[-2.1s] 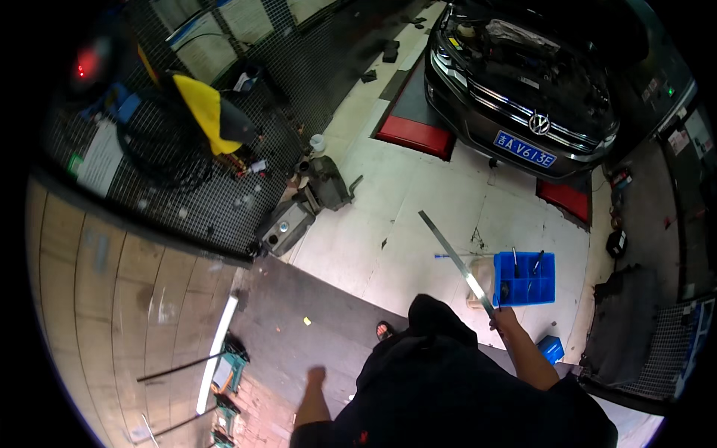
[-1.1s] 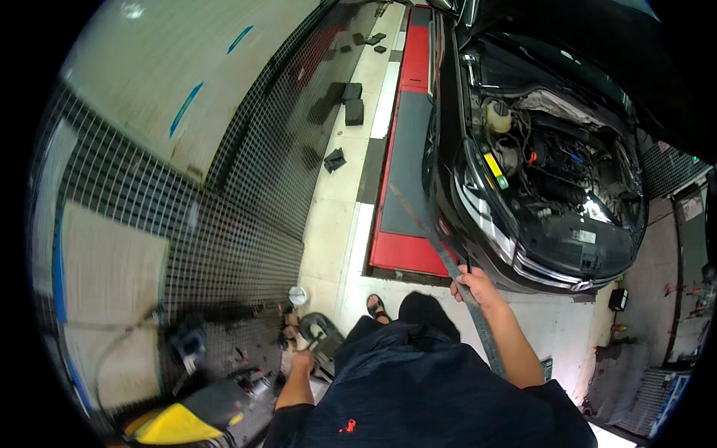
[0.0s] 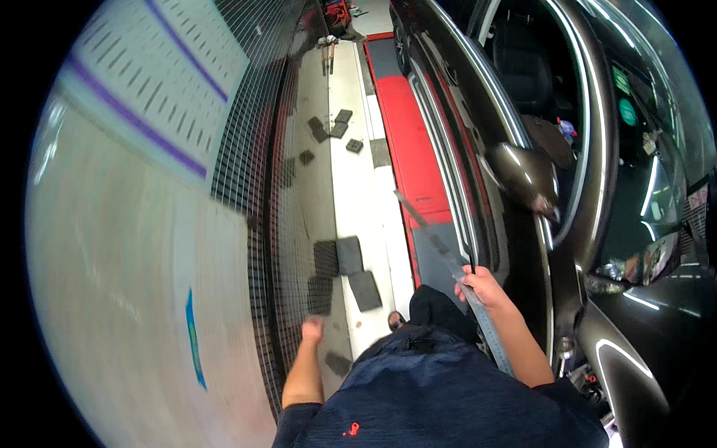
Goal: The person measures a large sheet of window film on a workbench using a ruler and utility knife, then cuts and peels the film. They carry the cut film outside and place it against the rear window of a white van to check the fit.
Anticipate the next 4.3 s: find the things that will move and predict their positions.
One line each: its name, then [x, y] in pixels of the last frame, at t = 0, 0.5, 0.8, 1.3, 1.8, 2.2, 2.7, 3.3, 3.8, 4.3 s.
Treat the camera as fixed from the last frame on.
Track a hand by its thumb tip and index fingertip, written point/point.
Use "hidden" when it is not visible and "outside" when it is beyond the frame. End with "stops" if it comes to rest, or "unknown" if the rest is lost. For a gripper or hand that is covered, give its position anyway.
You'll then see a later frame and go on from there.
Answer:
long steel ruler: [459, 273] [415, 104] [399, 57] [386, 22] [383, 1] outside outside outside outside outside
slim black utility knife: [473, 265] [425, 100] [408, 57] [393, 21] [388, 1] outside outside outside outside outside
left hand: [330, 319]/[330, 320] [329, 218]/[326, 223] [328, 190]/[326, 198] [334, 51]/[334, 52] [330, 61]/[329, 64] [348, 11]/[347, 12] [372, 6]/[371, 7] outside outside outside
right hand: [467, 280]/[461, 278] [416, 107]/[412, 108] [403, 62]/[400, 63] [388, 24]/[386, 25] [385, 2]/[383, 3] outside outside outside outside outside

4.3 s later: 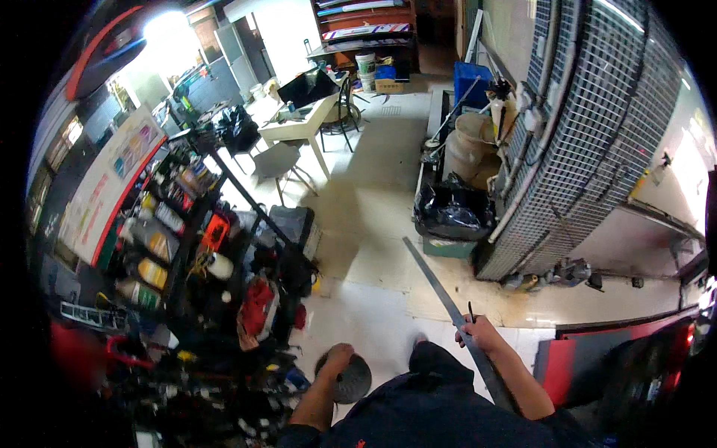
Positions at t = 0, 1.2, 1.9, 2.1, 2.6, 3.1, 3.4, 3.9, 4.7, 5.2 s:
long steel ruler: [457, 317] [418, 100] [413, 66] [414, 65] [408, 49] [394, 44] [390, 46] [389, 46] [397, 44] [397, 44]
slim black utility knife: [472, 314] [421, 96] [420, 63] [425, 60] [423, 45] [404, 43] [399, 47] [399, 45] [417, 42] [419, 41]
large black window film sheet with rolled end: [370, 47] [370, 47] [370, 47] [370, 47] [370, 47] [370, 47] [370, 47] [370, 47] [394, 47] [394, 48]
left hand: [351, 350]/[349, 353] [347, 126]/[346, 129] [361, 122]/[358, 125] [370, 95]/[371, 96] [394, 57]/[395, 60] [387, 60]/[385, 64] [384, 57]/[382, 62] [390, 49]/[383, 48] [390, 36]/[385, 41] [389, 38]/[382, 42]
right hand: [462, 326]/[457, 325] [415, 98]/[415, 100] [416, 63]/[416, 66] [423, 61]/[423, 62] [422, 45]/[422, 47] [404, 43]/[403, 45] [398, 47]/[398, 48] [399, 44]/[399, 45] [416, 43]/[417, 43] [414, 41]/[417, 43]

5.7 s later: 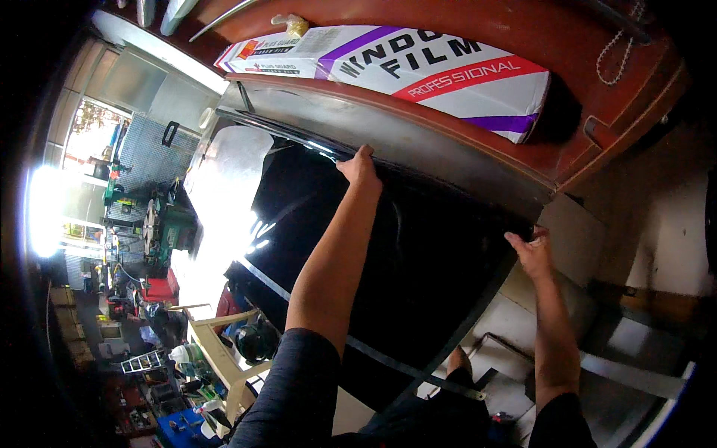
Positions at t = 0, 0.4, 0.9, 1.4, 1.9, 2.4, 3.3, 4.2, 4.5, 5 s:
long steel ruler: [351, 342] [351, 342] [351, 342] [351, 342] [351, 342] [351, 342] [330, 293] [320, 325] [317, 337] [327, 335]
slim black utility knife: [536, 234] [564, 259] [548, 217] [558, 198] [559, 206] [524, 280] [457, 373] [445, 394] [433, 399] [438, 391]
large black window film sheet with rolled end: [375, 258] [394, 256] [392, 230] [389, 246] [377, 248] [364, 242] [360, 254] [350, 247] [353, 249] [342, 255]
left hand: [370, 148]/[344, 151] [373, 144]/[359, 139] [399, 115]/[366, 114] [370, 123]/[334, 129] [303, 305]/[283, 293] [293, 301]/[274, 287] [299, 325]/[282, 314] [318, 329]/[296, 316] [315, 329]/[296, 317] [317, 336]/[290, 319]
right hand: [506, 236]/[520, 226] [529, 256]/[535, 249] [518, 214]/[523, 210] [515, 192]/[529, 197] [530, 204]/[542, 198] [509, 174]/[518, 177] [454, 386]/[464, 367] [442, 399]/[445, 388] [434, 407]/[434, 396] [432, 396]/[440, 385]

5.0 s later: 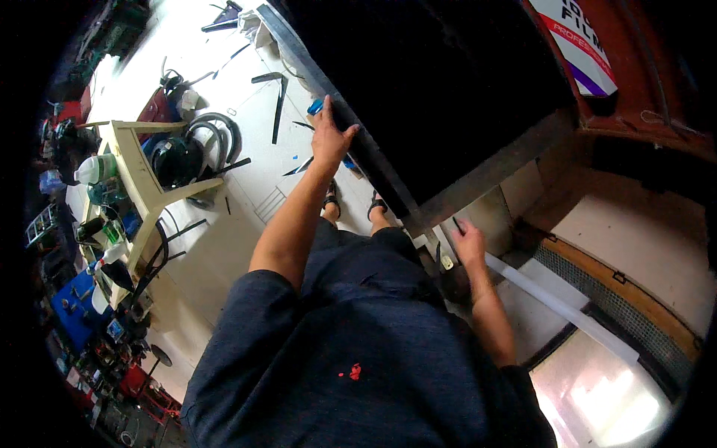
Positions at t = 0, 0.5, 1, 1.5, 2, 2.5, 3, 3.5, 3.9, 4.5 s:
long steel ruler: [360, 133] [361, 117] [359, 110] [361, 113] [362, 117] [363, 121] [361, 130] [351, 116] [353, 114] [318, 113]
slim black utility knife: [458, 226] [360, 73] [333, 60] [327, 65] [348, 93] [390, 151] [459, 262] [431, 234] [427, 235] [420, 266]
narrow black film strip: hidden hidden hidden hidden hidden hidden [377, 175] [366, 166] [335, 166] [305, 213]
left hand: [357, 128]/[328, 98] [358, 128]/[335, 96] [359, 128]/[336, 98] [359, 128]/[335, 96] [360, 129]/[336, 98] [358, 127]/[334, 95] [359, 127]/[335, 96] [350, 136]/[323, 107] [303, 138]/[289, 116] [241, 105]/[235, 77]
right hand: [453, 231]/[459, 222] [362, 85]/[362, 75] [337, 68]/[346, 71] [333, 70]/[341, 73] [351, 93]/[358, 97] [389, 150]/[397, 153] [458, 266]/[462, 266] [429, 237]/[436, 235] [423, 239]/[432, 234] [420, 268]/[427, 260]

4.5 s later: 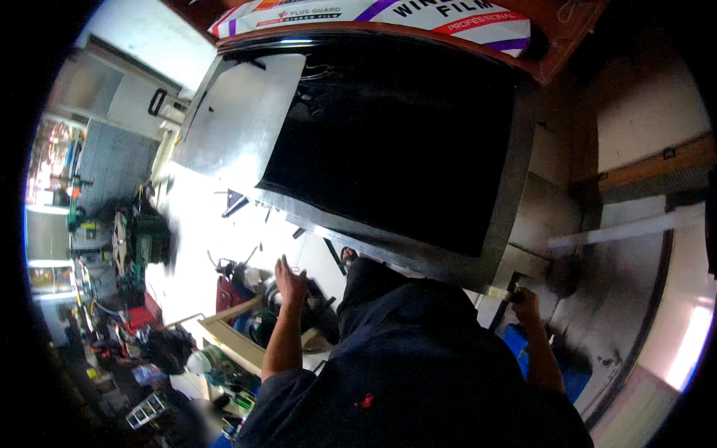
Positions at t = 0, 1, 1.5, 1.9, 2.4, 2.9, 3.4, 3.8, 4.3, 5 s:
long steel ruler: [361, 240] [445, 232] [455, 236] [450, 236] [455, 234] [455, 233] [465, 233] [490, 223] [518, 235] [465, 125]
slim black utility knife: [512, 297] [399, 370] [411, 352] [419, 349] [424, 348] [426, 345] [427, 347] [435, 350] [511, 366] [560, 182]
large black window film sheet with rolled end: [392, 140] [392, 140] [392, 140] [408, 157] [393, 168] [391, 169] [390, 169] [383, 160] [398, 164] [392, 169]
left hand: [301, 272]/[282, 256] [460, 167]/[461, 169] [477, 171]/[477, 158] [447, 219]/[466, 189] [420, 253]/[446, 224] unknown
right hand: [512, 299]/[514, 289] [395, 367]/[395, 365] [399, 352]/[405, 351] [405, 347]/[414, 344] [415, 348]/[420, 347] [415, 346]/[425, 343] [420, 348]/[424, 347] [432, 348]/[436, 347] [506, 368]/[507, 364] [559, 191]/[561, 182]

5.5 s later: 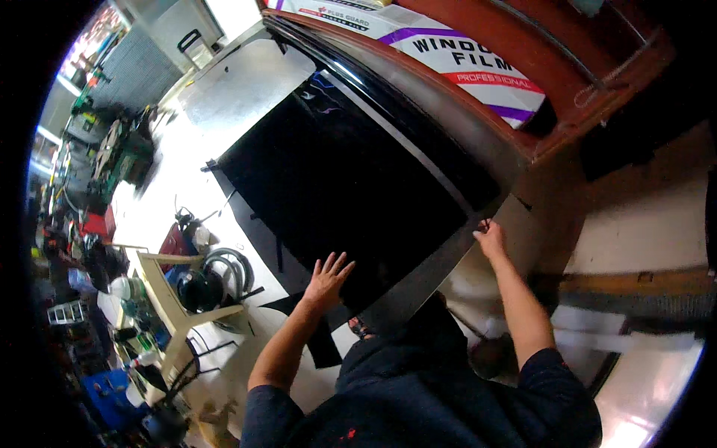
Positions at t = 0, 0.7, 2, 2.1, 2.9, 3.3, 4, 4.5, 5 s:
long steel ruler: [412, 151] [423, 134] [400, 154] [400, 155] [377, 130] [369, 124] [372, 126] [375, 129] [381, 135]
slim black utility knife: [484, 225] [484, 192] [463, 218] [463, 219] [330, 78] [318, 72] [324, 78] [354, 104] [389, 136]
large black window film sheet with rolled end: [347, 190] [349, 194] [330, 214] stops
left hand: [340, 294]/[353, 262] [351, 299]/[348, 266] [356, 295]/[352, 262] [357, 293]/[351, 259] [378, 141]/[357, 117] stops
right hand: [476, 235]/[482, 227] [481, 200]/[482, 182] [456, 223]/[459, 207] [456, 222]/[460, 208] [335, 83]/[335, 80] [325, 76]/[325, 75] [330, 81]/[330, 82] [360, 110]/[357, 102] [395, 139]/[390, 131]

